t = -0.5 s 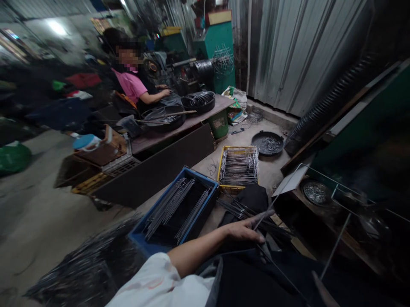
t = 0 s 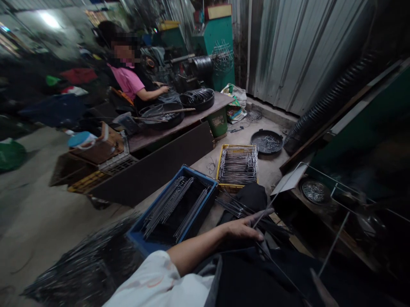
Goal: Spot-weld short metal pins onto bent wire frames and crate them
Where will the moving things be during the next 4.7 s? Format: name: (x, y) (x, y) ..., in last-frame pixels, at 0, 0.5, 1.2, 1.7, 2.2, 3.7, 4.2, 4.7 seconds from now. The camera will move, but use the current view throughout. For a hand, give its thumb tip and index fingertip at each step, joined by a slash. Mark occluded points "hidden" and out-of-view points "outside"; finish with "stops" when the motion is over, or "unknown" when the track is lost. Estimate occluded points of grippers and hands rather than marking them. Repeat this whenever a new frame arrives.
rectangular bent wire frame: (338, 236) (330, 243) (339, 240) (346, 239) (348, 235) (377, 172) (378, 172) (341, 202)
left hand: (263, 243)/(271, 212) (262, 239)/(266, 211) (279, 237)/(273, 211) (283, 235)/(281, 213) (284, 233)/(280, 208) (319, 174)/(317, 157) (319, 176)/(320, 160) (286, 207)/(286, 183)

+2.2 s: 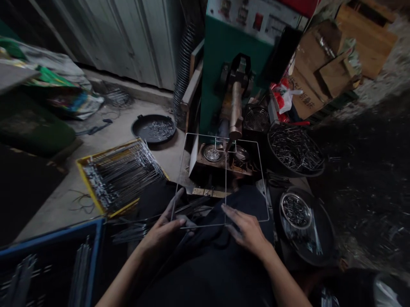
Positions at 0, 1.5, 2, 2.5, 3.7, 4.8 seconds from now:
rectangular bent wire frame: (225, 179) (224, 127) (224, 127) (214, 160) (196, 168) (196, 189)
left hand: (187, 219)/(182, 195) (195, 146)/(191, 131) (195, 147)/(193, 132) (178, 195)/(174, 169) (152, 187)/(156, 176) (159, 175)/(159, 185)
right hand: (229, 226)/(222, 207) (229, 153)/(232, 142) (259, 147)/(256, 150) (255, 182)/(253, 185) (249, 171)/(245, 174) (233, 181)/(232, 182)

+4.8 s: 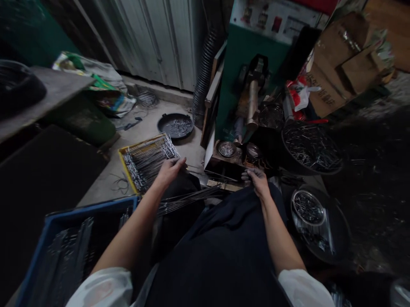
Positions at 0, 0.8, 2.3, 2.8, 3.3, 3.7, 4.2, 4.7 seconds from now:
rectangular bent wire frame: (215, 173) (212, 171) (237, 168) (237, 167) (237, 166) (226, 161) (220, 158) (221, 157)
short metal pin: hidden hidden hidden hidden (299, 185) (243, 158) (240, 152) (240, 148)
left hand: (186, 159)/(186, 167) (198, 165)/(195, 170) (220, 168)/(221, 170) unknown
right hand: (246, 169)/(246, 171) (236, 180)/(229, 173) (302, 203)/(304, 203) (304, 205)/(305, 203) (296, 183)/(294, 182) (242, 156)/(242, 160) (239, 151)/(240, 155) (240, 150)/(241, 153)

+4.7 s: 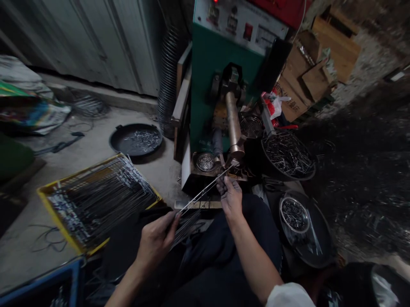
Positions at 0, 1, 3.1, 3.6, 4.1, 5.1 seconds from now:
rectangular bent wire frame: (204, 191) (202, 188) hidden hidden (230, 182) (230, 168)
right hand: (225, 177)/(227, 179) (226, 172)/(226, 174) (300, 217)/(301, 213) (238, 195)/(238, 195) (221, 193)/(219, 192) (225, 179)/(224, 182)

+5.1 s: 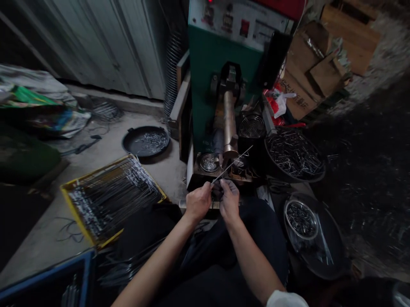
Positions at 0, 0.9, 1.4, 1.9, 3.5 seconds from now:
short metal pin: (222, 178) (222, 171) (227, 169) (229, 169) hidden
left hand: (210, 187)/(208, 191) (212, 180)/(211, 184) (218, 174)/(217, 178) (217, 175)/(217, 178) (109, 224)/(111, 226)
right hand: (222, 180)/(221, 183) (222, 174)/(223, 177) (228, 169)/(227, 173) (230, 171)/(228, 177) (198, 247)/(199, 250)

